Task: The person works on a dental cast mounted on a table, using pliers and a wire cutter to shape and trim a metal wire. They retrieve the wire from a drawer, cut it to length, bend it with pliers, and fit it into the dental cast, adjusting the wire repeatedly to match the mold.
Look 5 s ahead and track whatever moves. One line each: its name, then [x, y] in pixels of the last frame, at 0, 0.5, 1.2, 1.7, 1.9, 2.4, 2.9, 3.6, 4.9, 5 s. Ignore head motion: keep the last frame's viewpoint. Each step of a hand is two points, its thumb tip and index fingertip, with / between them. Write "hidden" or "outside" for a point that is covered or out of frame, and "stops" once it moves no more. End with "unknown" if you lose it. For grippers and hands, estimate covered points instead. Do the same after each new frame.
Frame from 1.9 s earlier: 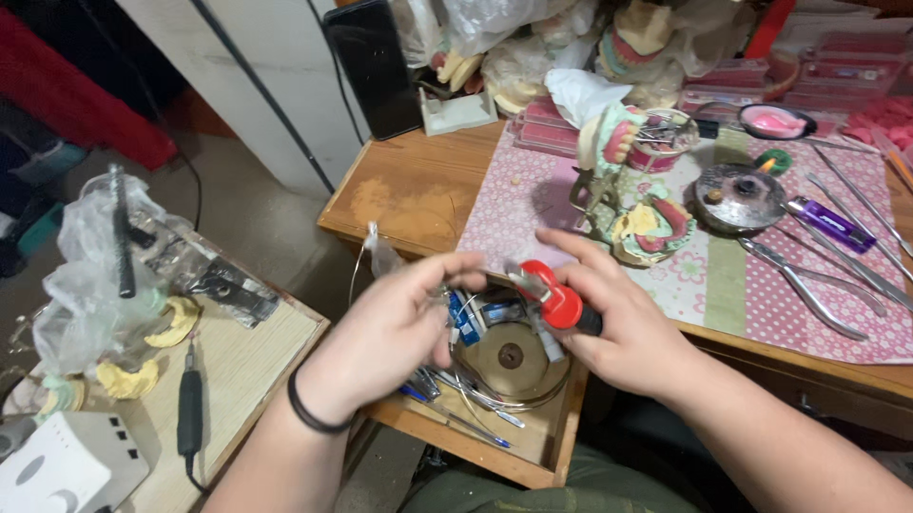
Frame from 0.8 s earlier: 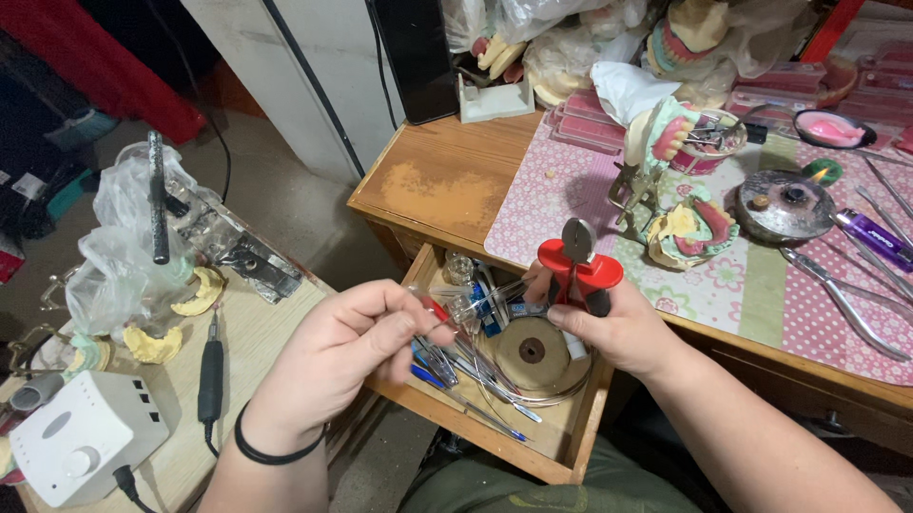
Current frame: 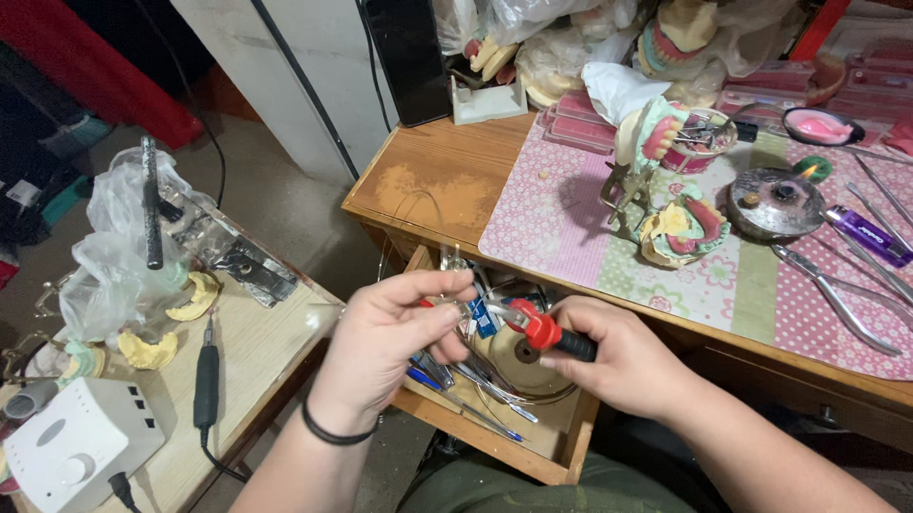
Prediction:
red-handled wire cutters: [542, 329] [554, 330] [552, 332] [552, 339] [548, 343] [554, 324] [591, 343] [578, 299] [570, 286] [546, 307]
wire coil with plastic wrapper: [407, 249] [410, 249] [411, 245] [400, 243] [403, 245] [418, 239] [458, 175] [472, 334] [414, 284] [423, 283]
left hand: [459, 317]/[468, 278] [505, 342]/[519, 304] [506, 345]/[525, 310] [505, 323]/[515, 322] [510, 331]/[509, 342] [511, 278]/[522, 280] [570, 209]/[572, 205] [416, 247]/[498, 316] [394, 340]/[428, 305] [444, 329]/[464, 295]
right hand: [541, 361]/[573, 351] [597, 368]/[556, 353] [588, 359]/[563, 357] [592, 355]/[553, 289] [588, 347]/[552, 311] [593, 331]/[583, 305] [631, 348]/[619, 321] [572, 316]/[543, 284] [544, 321]/[545, 302] [550, 344]/[572, 313]

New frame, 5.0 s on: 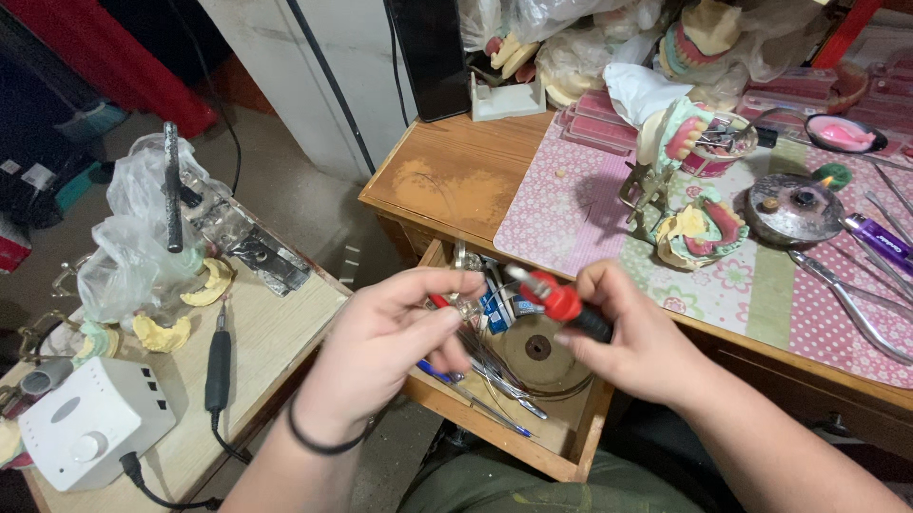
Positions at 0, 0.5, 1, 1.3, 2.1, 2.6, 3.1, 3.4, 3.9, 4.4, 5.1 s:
red-handled wire cutters: [559, 302] [565, 320] [559, 316] [554, 315] [551, 320] [554, 334] [593, 348] [624, 353] [772, 292] [786, 296] [800, 295]
wire coil with plastic wrapper: [442, 271] [430, 247] [425, 241] [423, 240] [418, 249] [429, 262] [445, 212] [454, 206] [497, 342] [519, 351] [543, 339]
left hand: [462, 317]/[482, 285] [505, 327]/[526, 285] [504, 329]/[524, 287] [502, 329]/[524, 288] [503, 320]/[521, 294] [521, 314]/[519, 330] [567, 224]/[571, 218] [577, 210]/[584, 197] [501, 402]/[540, 399] [566, 455]/[551, 456] [527, 409]/[535, 401]
right hand: [562, 338]/[586, 309] [599, 355]/[578, 343] [590, 355]/[567, 350] [588, 353]/[564, 348] [587, 353]/[574, 320] [588, 348]/[579, 328] [623, 359]/[621, 344] [650, 371]/[635, 342] [747, 330]/[750, 276] [755, 331]/[759, 294] [759, 324]/[765, 292]

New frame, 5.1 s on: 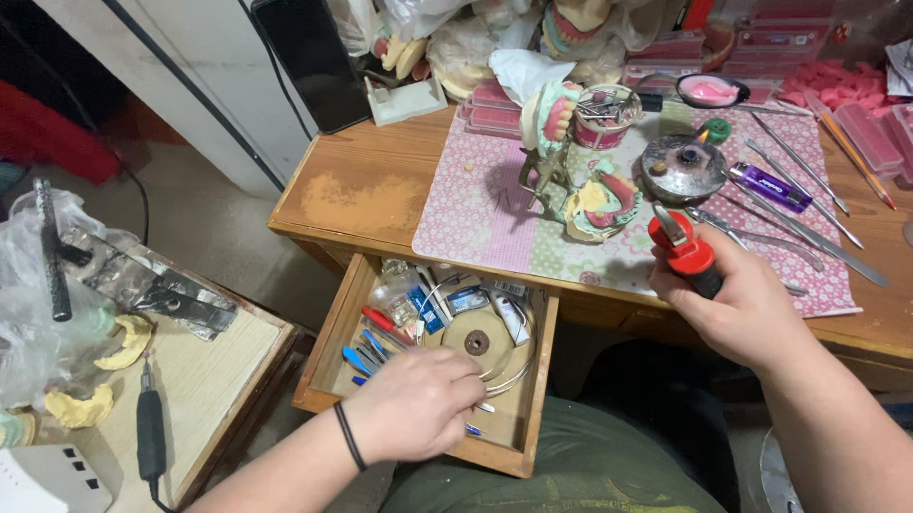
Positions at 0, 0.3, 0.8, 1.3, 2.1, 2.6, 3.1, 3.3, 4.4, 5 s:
red-handled wire cutters: [686, 252] [679, 253] [692, 260] [847, 182] [832, 152] [838, 168] stops
wire coil with plastic wrapper: [464, 339] [469, 338] [487, 313] [487, 313] hidden hidden hidden hidden hidden hidden
wooden drawer: [432, 359] [432, 359] [433, 357] [437, 316] hidden hidden hidden hidden hidden hidden
steel bending pliers: [736, 235] [736, 235] [736, 235] [736, 235] [736, 235] [741, 244] [785, 255] [814, 225] [792, 213] [788, 213]
left hand: [460, 412]/[469, 401] [455, 423]/[459, 402] [430, 460]/[421, 413] [434, 348]/[417, 326] [478, 268]/[458, 231] [510, 208]/[510, 194] [507, 224]/[516, 213] [467, 200]/[488, 173] [476, 201]/[489, 188] [482, 204]/[494, 186]
right hand: [661, 284]/[662, 253] [658, 286]/[660, 253] [672, 288]/[672, 246] [840, 231]/[877, 171] [818, 180]/[851, 171] [771, 264]/[781, 269] [757, 266]/[752, 259] [768, 233]/[766, 238] [768, 237]/[751, 252] [765, 239]/[749, 250]

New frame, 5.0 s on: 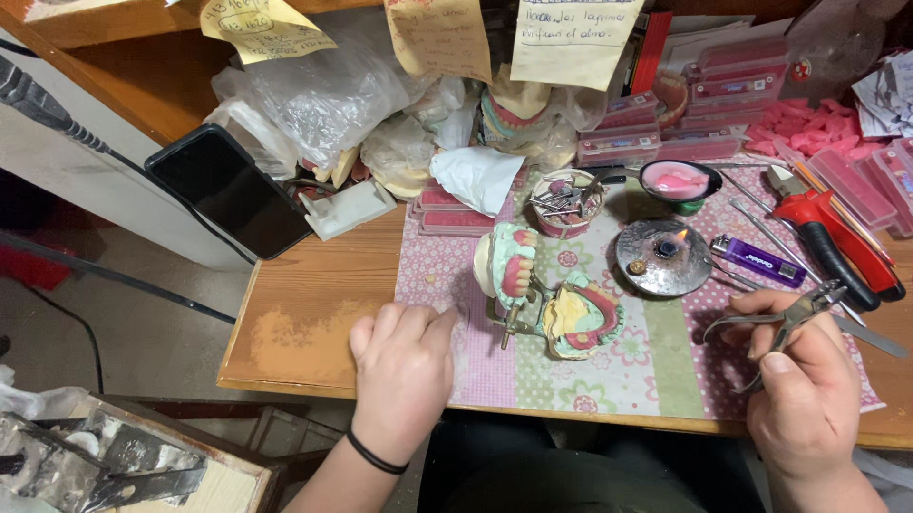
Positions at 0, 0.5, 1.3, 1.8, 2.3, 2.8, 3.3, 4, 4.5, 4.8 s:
steel bending pliers: [789, 318] [785, 320] [756, 355] [674, 352] [725, 341] [712, 363] [662, 398] [662, 401] [671, 404] [678, 414]
short wire piece: hidden [429, 346] [535, 362] [624, 375] [645, 363] [648, 381] [626, 378] [631, 378] [642, 382] [648, 400]
left hand: [445, 334]/[455, 311] [436, 365]/[449, 338] [535, 414]/[540, 417] [600, 386]/[607, 393] [609, 388]/[614, 349] [645, 388]/[635, 389] [631, 393]/[621, 390] [636, 393]/[618, 393] [646, 397]/[642, 384] [654, 415]/[653, 411]
right hand: [771, 356]/[752, 358] [767, 358]/[752, 362] [698, 365]/[726, 392] [630, 384]/[623, 359] [668, 367]/[663, 354] [665, 385]/[651, 365] [674, 414]/[628, 391] [668, 413]/[629, 403] [680, 414]/[653, 430] [685, 408]/[665, 447]

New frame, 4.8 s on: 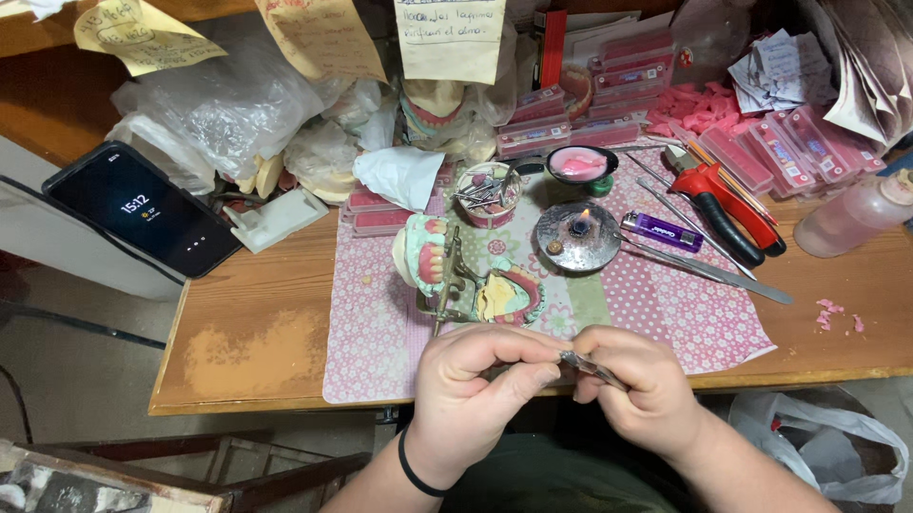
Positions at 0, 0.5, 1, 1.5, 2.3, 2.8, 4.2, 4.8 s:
steel bending pliers: [595, 370] [591, 363] [592, 362] [602, 377] [602, 385] [593, 322] [591, 309] [593, 308]
short wire piece: [561, 358] [563, 359] [569, 359] [576, 369] [575, 382] [554, 375] hidden hidden
left hand: [557, 366]/[556, 363] [560, 368]/[553, 363] [563, 367]/[558, 363] [570, 375]/[565, 369] [569, 385]/[562, 383] [544, 378]/[543, 375] [502, 342]/[520, 310] [498, 343]/[518, 313]
right hand: [599, 364]/[585, 401] [585, 347]/[574, 366] [585, 353]/[580, 368] [595, 365]/[580, 402] [589, 373]/[586, 412] [563, 372]/[561, 373] [568, 342]/[556, 334] [571, 343]/[558, 335]

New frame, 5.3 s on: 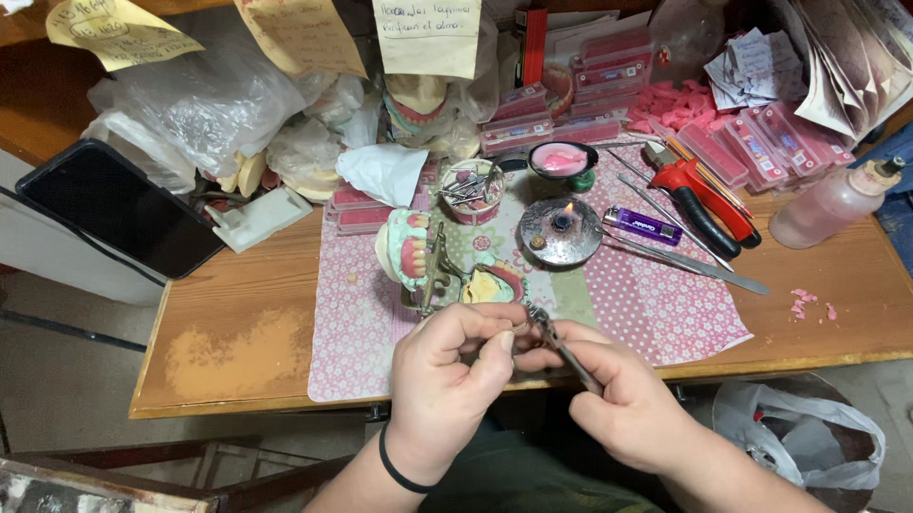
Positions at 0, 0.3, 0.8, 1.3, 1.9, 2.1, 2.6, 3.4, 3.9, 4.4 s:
steel bending pliers: [565, 353] [556, 352] [553, 350] [553, 346] [560, 344] [564, 348] [568, 349] [566, 328] [567, 324] [620, 299]
short wire piece: [519, 323] [516, 324] [515, 319] [518, 317] [527, 316] [529, 315] [535, 314] [534, 298] [535, 299] [522, 306]
left hand: [507, 336]/[507, 338] [513, 335]/[510, 345] [511, 329]/[512, 334] [511, 327]/[514, 330] [520, 327]/[534, 314] [521, 327]/[530, 311] [534, 324]/[535, 314] [528, 304]/[526, 306] [526, 299]/[525, 300] [506, 305]/[510, 301]
right hand: [585, 405]/[514, 365] [577, 401]/[507, 361] [568, 386]/[518, 366] [568, 375]/[531, 374] [577, 369]/[547, 381] [571, 376]/[551, 391] [571, 378]/[553, 398] [574, 351]/[547, 362] [573, 343]/[540, 341] [612, 309]/[639, 304]

